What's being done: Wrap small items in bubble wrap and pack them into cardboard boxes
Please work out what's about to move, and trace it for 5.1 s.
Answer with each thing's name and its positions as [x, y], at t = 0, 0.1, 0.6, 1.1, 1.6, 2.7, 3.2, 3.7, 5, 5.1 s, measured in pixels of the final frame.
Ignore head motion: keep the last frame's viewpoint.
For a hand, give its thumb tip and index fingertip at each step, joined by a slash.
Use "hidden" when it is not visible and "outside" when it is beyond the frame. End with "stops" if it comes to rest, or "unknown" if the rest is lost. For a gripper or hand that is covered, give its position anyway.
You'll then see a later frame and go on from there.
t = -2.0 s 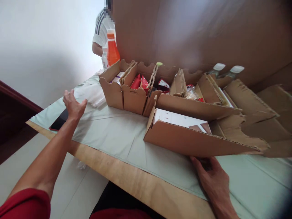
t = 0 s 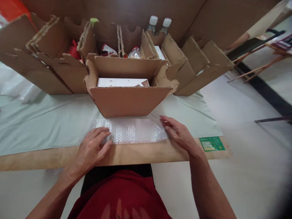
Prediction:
clear bubble wrap strip: [131, 130] [131, 130] [122, 130] [123, 131] [121, 129] [90, 143] [86, 125] [87, 129] [85, 141] [86, 144]
left hand: [109, 139]/[110, 134] [109, 138]/[111, 134] [105, 137]/[109, 130] [120, 139]/[124, 130] [75, 137]/[71, 131] [59, 138]/[70, 131] [76, 142]/[72, 130] [75, 155]/[75, 138] [79, 157]/[74, 145] [80, 165]/[76, 151]
right hand: [167, 126]/[160, 119] [175, 123]/[170, 115] [128, 140]/[122, 133] [140, 131]/[134, 126] [152, 121]/[150, 117] [99, 183]/[94, 173] [105, 144]/[105, 129] [101, 147]/[94, 145] [99, 155]/[91, 148] [98, 154]/[92, 148]

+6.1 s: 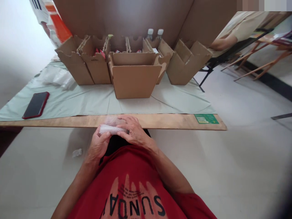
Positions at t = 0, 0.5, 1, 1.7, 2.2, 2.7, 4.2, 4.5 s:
clear bubble wrap strip: [111, 127] [122, 135] [127, 138] [166, 47] [155, 71] hidden [169, 74] [140, 84]
open cardboard box with white carton: [136, 76] [136, 76] [136, 76] [136, 78] [135, 80] [133, 78] [143, 83] [108, 91]
left hand: [111, 131]/[108, 124] [118, 140]/[113, 129] [124, 137]/[120, 135] [126, 81]/[129, 77] [126, 75]/[129, 71] [127, 73]/[128, 68] unknown
right hand: [117, 133]/[114, 129] [127, 136]/[127, 130] [134, 135]/[134, 133] [169, 37]/[174, 40] [156, 64]/[155, 63] [153, 71]/[152, 73] [157, 84]/[159, 82] [139, 93]/[141, 84]

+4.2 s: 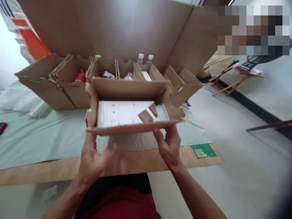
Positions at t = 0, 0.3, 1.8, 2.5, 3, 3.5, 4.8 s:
clear bubble wrap strip: [162, 113] [127, 121] [202, 135] [201, 130] [200, 127] [197, 127] hidden
open cardboard box with white carton: [131, 111] [87, 127] [188, 122] [184, 113] [184, 114] [185, 114] [168, 92]
right hand: [148, 125]/[151, 118] [126, 136]/[129, 122] [175, 140]/[210, 138] [173, 133]/[206, 128] [180, 137]/[209, 129] [177, 136]/[207, 130] [158, 118]/[161, 106]

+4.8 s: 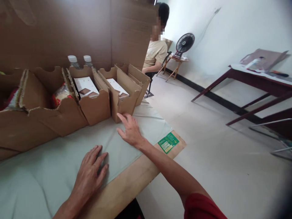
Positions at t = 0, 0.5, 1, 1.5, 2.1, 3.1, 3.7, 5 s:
open cardboard box with white carton: [120, 94] [114, 88] stops
open cardboard box with white carton: [89, 96] [89, 96] [89, 96] [88, 94] [136, 146] [30, 144] [34, 138] outside
left hand: [103, 163]/[106, 154] [104, 163]/[106, 154] [104, 162]/[107, 154] [99, 160]/[102, 151] [89, 156]/[71, 138] [29, 177]/[19, 171] [19, 176]/outside unknown
right hand: [118, 128]/[116, 114] [139, 96]/[139, 81] [136, 90]/[134, 84] [97, 102]/[92, 101] [180, 155]/[182, 138] [87, 149]/[90, 135] [90, 149]/[90, 138] unknown

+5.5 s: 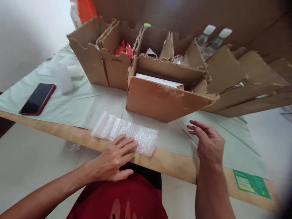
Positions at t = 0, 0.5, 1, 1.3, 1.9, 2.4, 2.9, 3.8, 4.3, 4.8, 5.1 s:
clear bubble wrap strip: [125, 133] [126, 133] [136, 136] [141, 136] [139, 135] [142, 139] [147, 131] [139, 132] [140, 133] [121, 136] [113, 132]
left hand: [131, 167]/[133, 158] [105, 128]/[103, 119] unknown
right hand: [192, 126]/[190, 122] [148, 135]/[151, 128] [183, 135]/[181, 135] [180, 136]/[182, 126] [171, 151]/[170, 138] [177, 138]/[172, 135] [192, 153]/[183, 151] [173, 149]/[172, 136] [174, 136]/[173, 134] [141, 169]/[136, 147] [120, 162]/[115, 152]

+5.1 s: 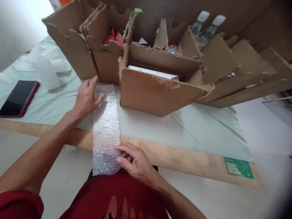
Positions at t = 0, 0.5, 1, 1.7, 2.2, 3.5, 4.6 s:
clear bubble wrap strip: [106, 130] [105, 121] [105, 113] [103, 115] [103, 117] [105, 123] [207, 122]
left hand: [102, 91]/[97, 77] [92, 148]/[96, 137] [97, 126]/[89, 110] [96, 134]/[99, 125] [94, 139]/[98, 130] [98, 136]/[97, 127] [141, 107]/[153, 77]
right hand: [116, 159]/[111, 149] [122, 144]/[117, 136] [117, 141]/[108, 135] [113, 131]/[108, 128] [110, 135]/[106, 133] [111, 125]/[108, 121] [219, 120]/[227, 100]

